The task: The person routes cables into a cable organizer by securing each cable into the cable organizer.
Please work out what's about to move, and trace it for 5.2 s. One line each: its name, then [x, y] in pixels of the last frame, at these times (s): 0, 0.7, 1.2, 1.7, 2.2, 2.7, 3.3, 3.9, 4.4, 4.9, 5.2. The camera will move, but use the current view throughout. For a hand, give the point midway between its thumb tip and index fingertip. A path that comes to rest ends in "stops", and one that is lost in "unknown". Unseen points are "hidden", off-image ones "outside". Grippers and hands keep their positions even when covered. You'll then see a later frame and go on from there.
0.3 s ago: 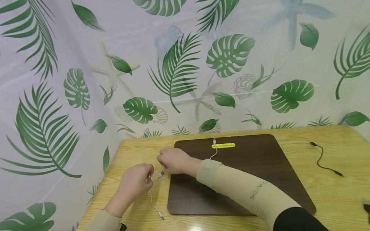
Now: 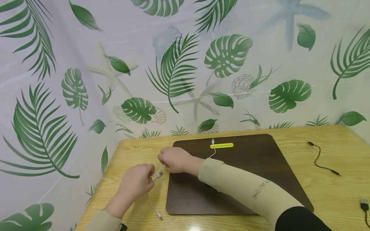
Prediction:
short white USB cable: [160, 170] [165, 168] [168, 168] [175, 167] [181, 166] [187, 166] [194, 165] [202, 162] [206, 158] [211, 155] [212, 155]
left hand: [158, 173] [162, 173] [166, 171] [172, 170] [178, 170] [183, 169] [191, 168] [197, 165] [203, 161] [209, 156] [210, 156]
right hand: [175, 159] [178, 157] [182, 154] [188, 153] [194, 153] [199, 153] [207, 152] [214, 149] [219, 146] [224, 141] [224, 140]

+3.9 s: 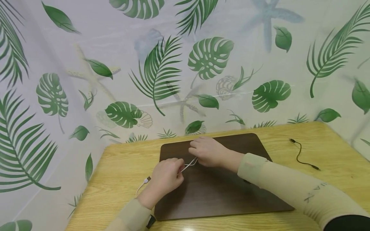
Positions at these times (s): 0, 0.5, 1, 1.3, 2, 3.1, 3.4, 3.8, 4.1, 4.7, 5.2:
short white USB cable: [190, 164] [194, 160] [199, 156] [199, 156] [201, 154] [202, 154] stops
left hand: [185, 167] [191, 162] [196, 158] [198, 157] [199, 157] [198, 159] [199, 160] [200, 162] stops
right hand: [202, 150] [207, 147] [211, 142] [211, 141] [212, 142] stops

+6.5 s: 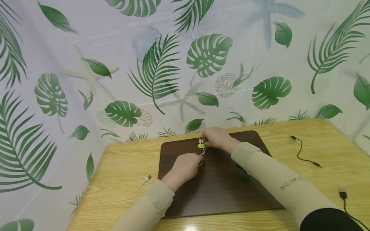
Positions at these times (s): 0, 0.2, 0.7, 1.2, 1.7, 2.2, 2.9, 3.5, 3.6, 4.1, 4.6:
left hand: [203, 159] [202, 159] [203, 158] [203, 158] [203, 159] [202, 159] [203, 158] [201, 160] [201, 161] [196, 163] [192, 165]

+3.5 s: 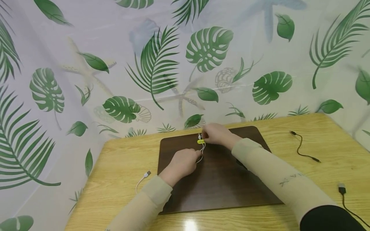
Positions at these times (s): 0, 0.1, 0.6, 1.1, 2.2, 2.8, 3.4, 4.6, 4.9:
short white USB cable: [204, 148] [203, 148] [201, 149] [200, 151] [197, 156] stops
left hand: [201, 156] [200, 157] [195, 159] [191, 161] [174, 166] [164, 168] [155, 171] [146, 178] [145, 175]
right hand: [209, 138] [209, 138] [209, 141] [211, 143] [203, 153] [196, 159] [187, 164] [170, 179] [164, 183]

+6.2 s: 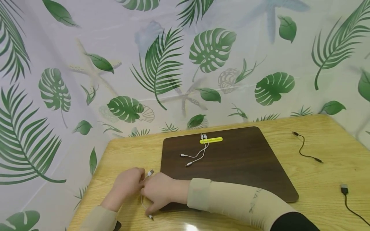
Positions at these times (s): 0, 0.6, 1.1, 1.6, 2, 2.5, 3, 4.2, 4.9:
short white USB cable: [141, 192] [139, 198] [137, 197] [136, 196] [138, 192] [144, 185] [152, 179] [169, 176] [176, 171]
left hand: [152, 176] [151, 178] [148, 178] [146, 176] [147, 172] [149, 168] [155, 164] [170, 160] [176, 157]
right hand: [159, 198] [162, 197] [163, 198] [161, 195] [163, 185] [170, 177] [178, 174] [193, 172] [199, 169]

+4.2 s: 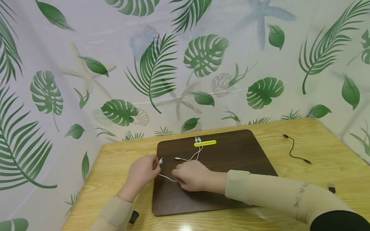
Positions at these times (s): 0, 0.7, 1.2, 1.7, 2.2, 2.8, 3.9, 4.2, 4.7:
short white USB cable: [165, 176] [173, 173] [178, 170] [182, 168] [189, 165] [195, 162] [204, 155] [206, 153] [208, 151]
left hand: [165, 163] [171, 160] [176, 158] [179, 155] [185, 151] [192, 148] [202, 142] [203, 141] [205, 140]
right hand: [188, 175] [194, 171] [199, 168] [203, 167] [208, 164] [214, 163] [223, 157] [224, 155] [225, 154]

